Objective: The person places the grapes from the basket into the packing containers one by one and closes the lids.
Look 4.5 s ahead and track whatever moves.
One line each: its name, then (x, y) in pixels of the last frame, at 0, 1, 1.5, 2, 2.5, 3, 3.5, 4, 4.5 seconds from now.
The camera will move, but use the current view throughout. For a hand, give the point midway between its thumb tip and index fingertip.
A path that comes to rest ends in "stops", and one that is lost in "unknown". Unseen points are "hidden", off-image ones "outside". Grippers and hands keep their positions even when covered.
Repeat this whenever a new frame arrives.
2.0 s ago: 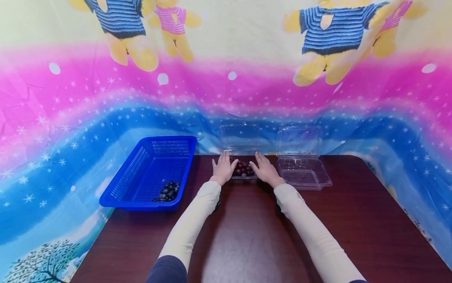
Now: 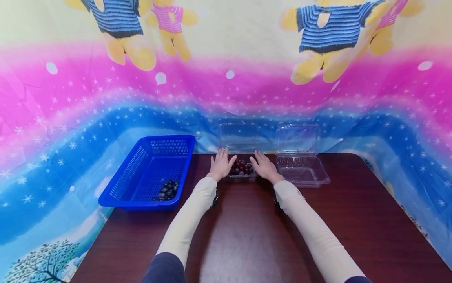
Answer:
left hand: (233, 152) (226, 147) (219, 143) (217, 145) stops
right hand: (255, 155) (257, 151) (261, 148) stops

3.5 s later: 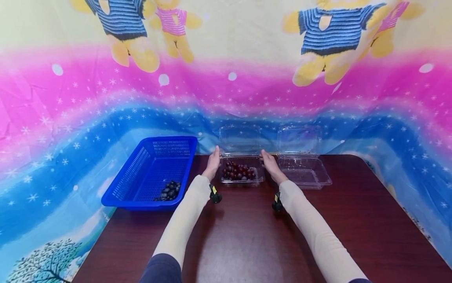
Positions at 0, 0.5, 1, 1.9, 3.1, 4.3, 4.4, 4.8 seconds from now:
right hand: (265, 151) (266, 150) (266, 149) (266, 146) (267, 143) stops

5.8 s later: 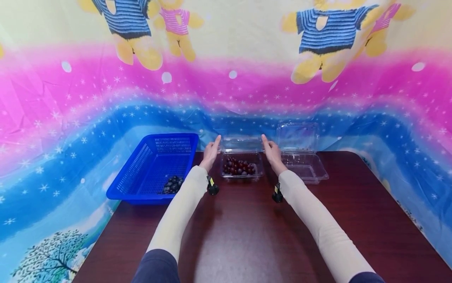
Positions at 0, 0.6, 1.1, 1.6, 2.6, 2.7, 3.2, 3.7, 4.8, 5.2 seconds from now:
left hand: (222, 141) (222, 142) (224, 143) (225, 143) (225, 147) (225, 147) (225, 150) (225, 152) (225, 156) (225, 156)
right hand: (265, 140) (266, 141) (264, 142) (264, 142) (264, 144) (264, 144) (265, 147) (265, 149) (266, 154) (265, 154)

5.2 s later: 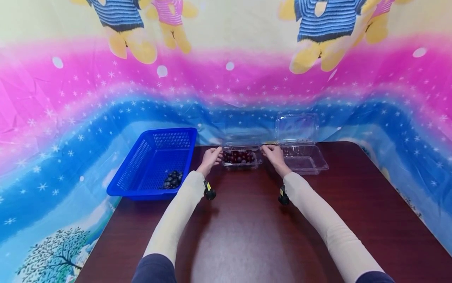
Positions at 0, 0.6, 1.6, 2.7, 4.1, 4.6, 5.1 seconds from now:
left hand: (224, 150) (224, 151) (223, 153) (224, 156) stops
right hand: (265, 147) (265, 147) (266, 149) (266, 152) (265, 155) stops

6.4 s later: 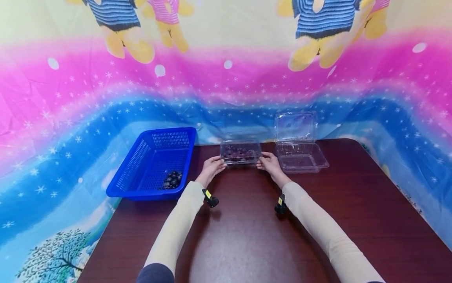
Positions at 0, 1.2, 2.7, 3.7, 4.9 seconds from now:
right hand: (264, 155) (264, 156) (253, 154) stops

